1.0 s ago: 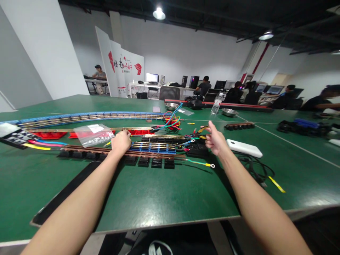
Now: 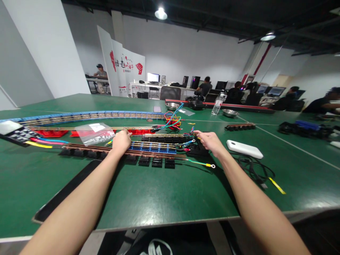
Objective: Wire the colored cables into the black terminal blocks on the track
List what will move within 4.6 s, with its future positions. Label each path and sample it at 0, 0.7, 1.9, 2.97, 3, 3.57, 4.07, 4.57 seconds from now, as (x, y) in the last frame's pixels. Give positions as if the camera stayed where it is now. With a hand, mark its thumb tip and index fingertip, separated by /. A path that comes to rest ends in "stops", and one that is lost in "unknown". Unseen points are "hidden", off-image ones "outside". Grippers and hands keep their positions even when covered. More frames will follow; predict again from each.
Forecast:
yellow-handled pliers: (196, 134) (193, 140) (201, 134) (202, 132) (203, 132) (203, 131) (196, 127) (201, 138)
right hand: (196, 135)/(192, 134) (192, 147)/(188, 145) (199, 127)/(196, 132) (204, 126)/(199, 130) (205, 125)/(201, 128) (205, 125)/(200, 131) (195, 121)/(193, 129) (198, 131)/(193, 132)

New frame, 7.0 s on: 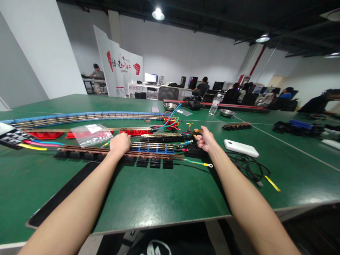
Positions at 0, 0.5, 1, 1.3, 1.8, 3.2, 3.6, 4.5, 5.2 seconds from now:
yellow-handled pliers: (197, 132) (199, 134) (197, 128) (199, 128) (195, 128) (181, 126) (183, 128) (183, 129) (179, 129)
right hand: (201, 127)/(195, 130) (204, 127)/(200, 131) (195, 124)/(194, 125) (199, 125)/(197, 125) (194, 124)/(192, 124) (189, 119)/(185, 118) (192, 121)/(187, 122) (196, 124)/(189, 125) (181, 123)/(181, 123)

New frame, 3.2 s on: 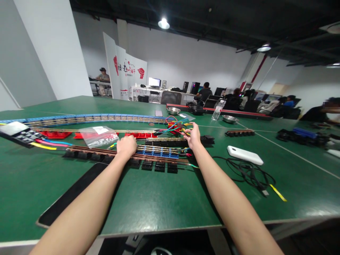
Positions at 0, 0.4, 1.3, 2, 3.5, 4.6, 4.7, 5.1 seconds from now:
yellow-handled pliers: (185, 131) (187, 132) (187, 134) (183, 133) (179, 133) (176, 134) (177, 136) (175, 134)
long blue cable: (173, 126) (173, 126) (173, 126) (179, 125) (178, 122) (179, 121) stops
left hand: (135, 138)/(132, 141) (135, 138)/(132, 141) (135, 138)/(132, 142) (135, 138)/(132, 141) (172, 152)/(172, 138) (175, 151)/(172, 134) (173, 151)/(172, 134) (165, 150)/(173, 139)
right hand: (193, 124)/(189, 123) (196, 126)/(191, 127) (200, 129)/(193, 130) (185, 127)/(185, 127) (182, 131)/(181, 132) (174, 125)/(173, 133) (169, 129)/(171, 135) (167, 135)/(171, 136)

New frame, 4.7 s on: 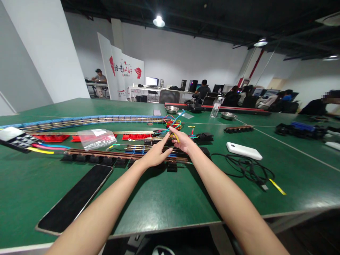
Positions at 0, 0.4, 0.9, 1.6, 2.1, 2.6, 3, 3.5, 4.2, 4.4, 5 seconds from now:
yellow-handled pliers: (175, 135) (173, 132) (169, 135) (167, 132) (167, 132) (168, 133) (168, 133) (170, 134) (174, 131) (176, 130) (174, 132)
long blue cable: (176, 119) (176, 118) (165, 115) (152, 118) (149, 126) (148, 126) (153, 120) (164, 116) (178, 118) (180, 121) (175, 117)
left hand: (172, 150)/(171, 133) (164, 149)/(171, 138) (152, 141)/(148, 136) (155, 142)/(148, 138) stops
right hand: (167, 128)/(170, 134) (165, 134)/(169, 135) (167, 144)/(171, 129) (173, 139)/(165, 130) (165, 137)/(161, 134) (166, 138)/(161, 135) (171, 142)/(167, 134) (168, 140)/(170, 134) (172, 134)/(173, 137) (173, 133)/(174, 137) (172, 136)/(174, 139)

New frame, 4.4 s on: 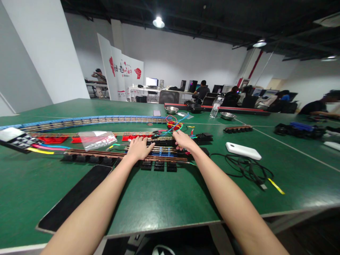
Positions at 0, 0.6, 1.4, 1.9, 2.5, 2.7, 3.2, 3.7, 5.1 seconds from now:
yellow-handled pliers: (175, 130) (173, 132) (172, 132) (177, 124) (201, 149) (199, 170) (206, 183) (200, 182) (192, 178)
long blue cable: (180, 121) (175, 117) (167, 117) stops
green cable with yellow ring terminal: (192, 163) (192, 163) (192, 163) (192, 163) (192, 163) (192, 163) (192, 163) (192, 163) (200, 161)
right hand: (173, 133)/(174, 137) (171, 137)/(174, 139) (164, 135)/(169, 134) (176, 122)/(174, 128) (206, 145)/(197, 148) (200, 162)/(193, 167) (211, 175)/(202, 177) (197, 173)/(193, 181) (185, 185)/(195, 191)

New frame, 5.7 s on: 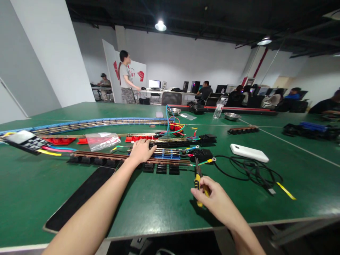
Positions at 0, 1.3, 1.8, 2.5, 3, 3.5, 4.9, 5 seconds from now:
yellow-handled pliers: (198, 181) (214, 194) (197, 165) (190, 166) (187, 163) (187, 166) (192, 165) (192, 166)
right hand: (191, 189)/(200, 195) (220, 183)/(214, 191) (194, 156)/(194, 161) (185, 166)/(191, 171) (184, 174)/(188, 171) (185, 176)/(187, 163) (200, 165)/(196, 160) (202, 163)/(198, 160)

